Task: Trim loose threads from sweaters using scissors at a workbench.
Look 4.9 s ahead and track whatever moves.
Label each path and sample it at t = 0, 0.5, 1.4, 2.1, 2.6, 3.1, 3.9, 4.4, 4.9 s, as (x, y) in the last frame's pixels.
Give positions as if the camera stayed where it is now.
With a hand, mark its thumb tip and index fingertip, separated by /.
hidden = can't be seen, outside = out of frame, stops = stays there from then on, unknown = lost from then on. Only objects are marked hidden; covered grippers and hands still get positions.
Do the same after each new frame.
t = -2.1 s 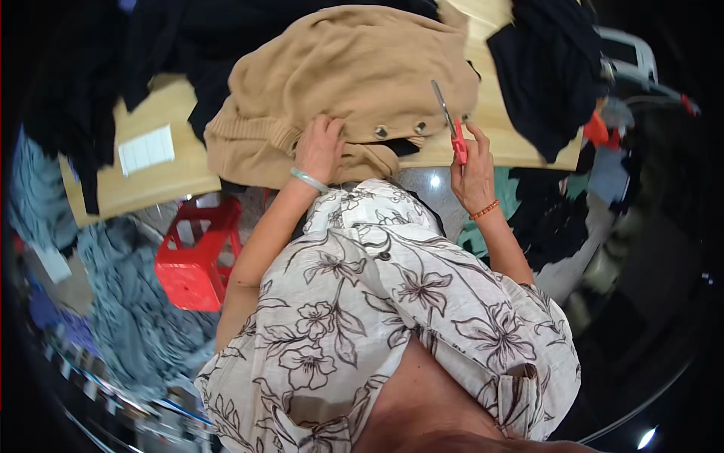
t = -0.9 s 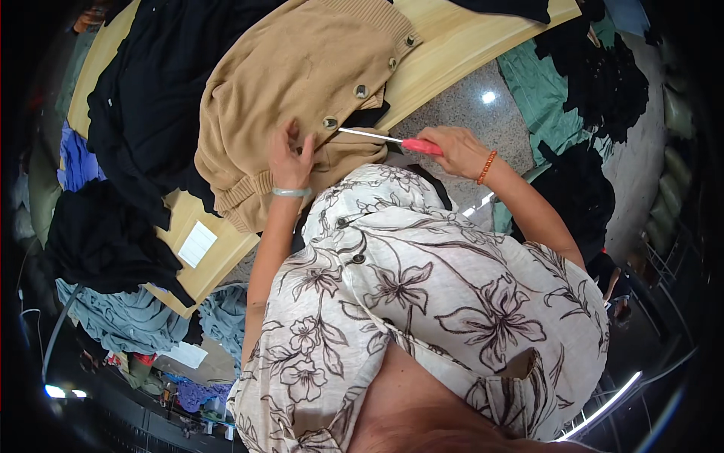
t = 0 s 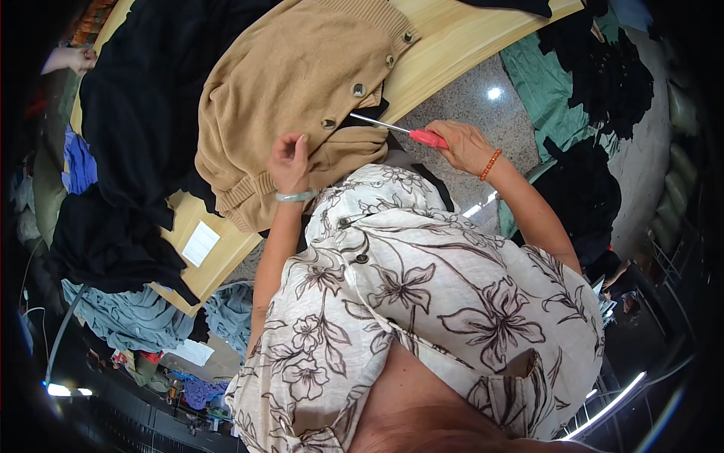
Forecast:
red air blow gun with metal nozzle: (421, 137) (420, 133) (433, 125) (442, 112) (445, 100) outside (125, 59) outside outside
black buttoned cardigan: (147, 102) (147, 102) (147, 102) (147, 102) (147, 102) (136, 108) (137, 142) (190, 119) (269, 103)
left hand: (302, 135)/(300, 137) (340, 126)/(334, 114) (359, 87)/(355, 76) (386, 50)/(385, 36) (346, 91)/(332, 65) (135, 171)/(111, 190) (279, 134)/(220, 135) (240, 206)/(226, 191) (281, 176)/(265, 170)

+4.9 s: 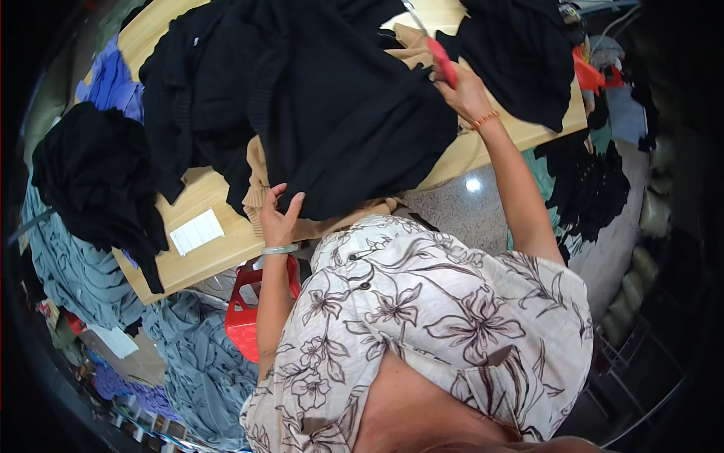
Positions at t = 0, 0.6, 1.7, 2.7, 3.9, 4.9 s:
red air blow gun with metal nozzle: (439, 57) (454, 65) (519, 56) (372, 191) (421, 171) (450, 171)
black buttoned cardigan: (351, 125) (349, 129) (350, 122) (343, 128) (332, 115) (310, 106)
left hand: (298, 196)/(284, 186) (290, 217)/(283, 203) (256, 196)/(258, 186) (295, 194)/(293, 190) (351, 147)/(346, 140) (404, 114)/(403, 101)
right hand: (435, 81)/(438, 71) (451, 90)/(450, 79) (496, 73)/(497, 63) (390, 199)/(393, 188) (431, 186)/(433, 177) (452, 184)/(455, 177)

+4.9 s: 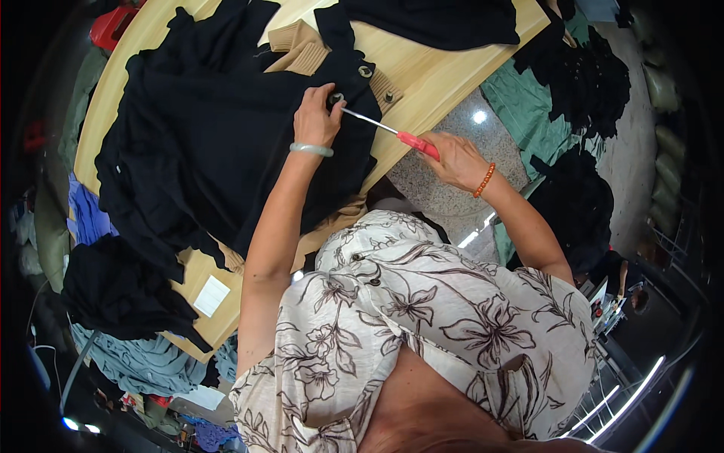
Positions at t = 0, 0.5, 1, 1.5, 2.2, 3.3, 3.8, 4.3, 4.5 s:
red air blow gun with metal nozzle: (414, 142) (426, 141) (430, 130) (413, 133) (371, 155) (610, 40) hidden (255, 130) (298, 128)
black buttoned cardigan: (255, 142) (243, 133) (239, 131) (228, 145) (262, 139) (352, 52) (492, 32) (282, 153) (278, 152)
left hand: (341, 104)/(334, 92) (349, 111)/(341, 98) (359, 88)/(357, 81) (347, 84)/(349, 82) (277, 226)/(252, 204) (184, 97)/(174, 92) (221, 242)/(133, 160) (274, 231)/(249, 225) (268, 221)/(216, 232)
right hand: (421, 155)/(423, 144) (431, 157)/(436, 147) (435, 146)/(440, 138) (421, 150)/(427, 140) (388, 156)/(374, 144) (563, 29)/(572, 10) outside (259, 148)/(286, 126) (295, 157)/(323, 140)

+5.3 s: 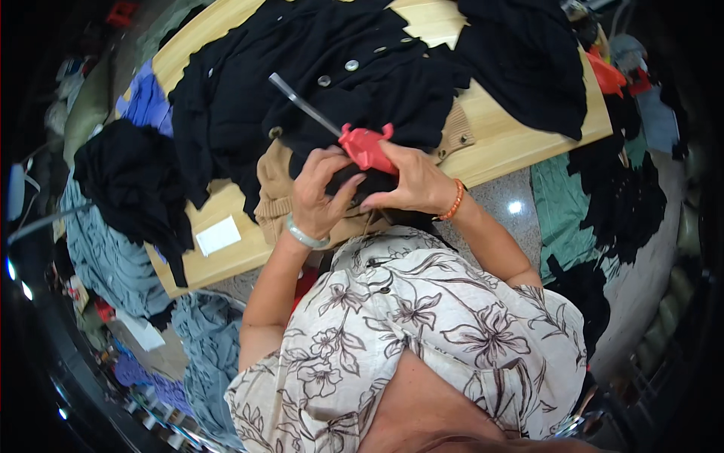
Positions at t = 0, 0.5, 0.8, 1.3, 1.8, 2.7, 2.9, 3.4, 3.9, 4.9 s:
red air blow gun with metal nozzle: (364, 147) (525, 109) (481, 40) (494, 103) (474, 108) (392, 163) (367, 181) (382, 166) (439, 151) (410, 52)
black buttoned cardigan: (368, 113) (360, 175) (363, 162) (360, 135) (360, 135) (360, 135) (360, 135) (360, 135) (360, 135) (336, 170)
left hand: (360, 176)/(350, 160) (272, 291)/(258, 252) (270, 198)/(280, 196) (318, 165)/(308, 150) (431, 118)/(428, 90) (367, 170)/(349, 135) (312, 185)/(284, 167) (332, 166)/(326, 144) (392, 129)/(387, 104) (270, 226)/(261, 209)
right hand: (368, 202)/(367, 154) (525, 145)/(513, 115) (483, 74)/(490, 60) (493, 118)/(498, 103) (481, 124)/(491, 121) (409, 178)/(416, 163) (387, 194)/(392, 181) (400, 178)/(400, 164) (446, 165)/(456, 159) (431, 77)/(408, 51)

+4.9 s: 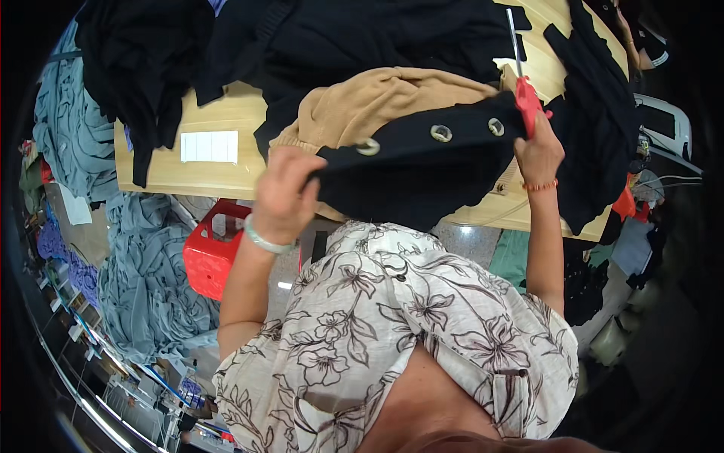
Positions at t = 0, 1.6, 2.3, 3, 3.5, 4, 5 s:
red air blow gun with metal nozzle: (527, 102) outside (615, 153) (649, 199) (685, 238) (643, 51) (462, 138)
black buttoned cardigan: (413, 164) (403, 217) stops
black buttoned cardigan: (351, 34) (332, 47) (439, 122) (453, 90) (460, 35) (448, 106) (431, 81)
left hand: (313, 184)/(322, 165) (345, 229)/(361, 213) (339, 229)/(358, 218) (299, 88)/(313, 66) (622, 34)/(634, 75) outside (413, 189)/(450, 137)
right hand: (526, 132)/(529, 101) (394, 18)/(424, 16) (585, 154)/(598, 143) (619, 195)/(625, 176) (676, 221)/(675, 206) (619, 40)/(625, 35) (442, 184)/(467, 147)

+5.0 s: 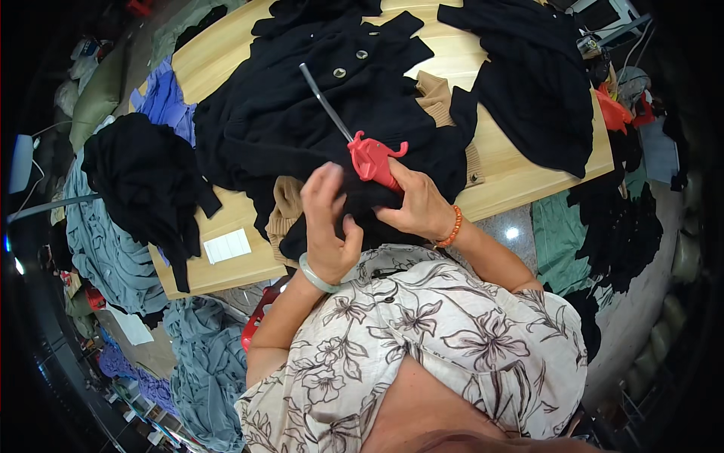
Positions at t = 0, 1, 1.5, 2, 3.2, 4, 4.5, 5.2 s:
red air blow gun with metal nozzle: (371, 159) (518, 135) (514, 121) (436, 131) (492, 165) (396, 197) (429, 199) (388, 202)
black buttoned cardigan: (334, 130) (345, 184) (352, 192) (357, 184) (347, 172) stops
left hand: (348, 218)/(334, 168) (238, 301)/(225, 300) (270, 246)/(276, 237) (280, 232)/(280, 233) (445, 169)/(443, 140) (439, 165)/(442, 140) (361, 221)/(345, 192) (342, 219)/(335, 198)
right hand: (377, 203)/(379, 163) (512, 166)/(507, 144) (501, 159)/(504, 127) (445, 153)/(446, 135) (497, 178)/(502, 171) (414, 209)/(421, 194) (439, 209)/(437, 195) (401, 210)/(406, 198)

